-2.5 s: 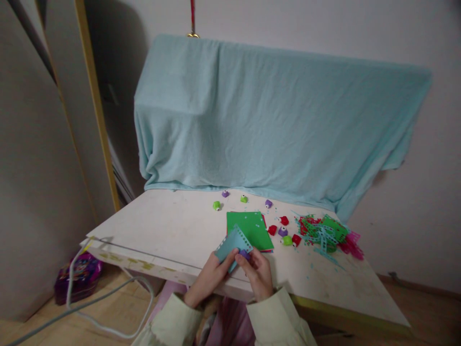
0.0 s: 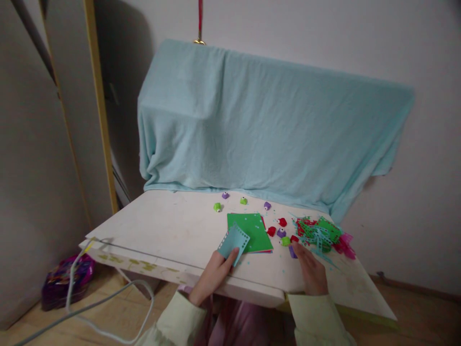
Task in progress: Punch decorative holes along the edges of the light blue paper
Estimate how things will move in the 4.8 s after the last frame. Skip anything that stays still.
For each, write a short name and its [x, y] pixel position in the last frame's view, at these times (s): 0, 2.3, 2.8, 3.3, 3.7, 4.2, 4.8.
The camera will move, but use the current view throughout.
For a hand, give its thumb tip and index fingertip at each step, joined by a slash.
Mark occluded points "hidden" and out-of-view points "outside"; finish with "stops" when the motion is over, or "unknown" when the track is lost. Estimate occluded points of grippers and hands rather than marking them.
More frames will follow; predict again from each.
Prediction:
light blue paper: [233, 245] [230, 240] [230, 241] [221, 234] stops
purple craft punch: [293, 251] [289, 268] [295, 267] [243, 266] [322, 276] [325, 282] [304, 287]
left hand: [237, 248]/[237, 258] [233, 246]/[236, 251] [233, 246]/[235, 257] [225, 240]/[225, 253] stops
right hand: [295, 247]/[294, 244] [292, 255]/[284, 259] [298, 256]/[286, 257] [249, 254]/[239, 256] [325, 270]/[323, 265] [332, 274]/[323, 270] [299, 287]/[302, 271]

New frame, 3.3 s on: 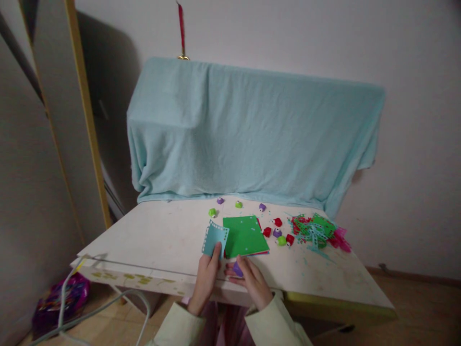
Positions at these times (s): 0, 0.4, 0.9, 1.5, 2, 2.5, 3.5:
purple craft punch: [238, 269] [317, 272] [321, 277] [300, 284] [327, 303] [326, 282] [324, 292]
left hand: [220, 245]/[221, 258] [220, 246]/[220, 257] [221, 248]/[221, 257] [222, 247]/[221, 258] [227, 250]/[221, 267] stops
right hand: [243, 257]/[235, 260] [318, 265]/[318, 260] [326, 269]/[318, 266] [295, 285]/[298, 269] [325, 303]/[325, 285] [323, 284]/[320, 270] [318, 295]/[315, 276]

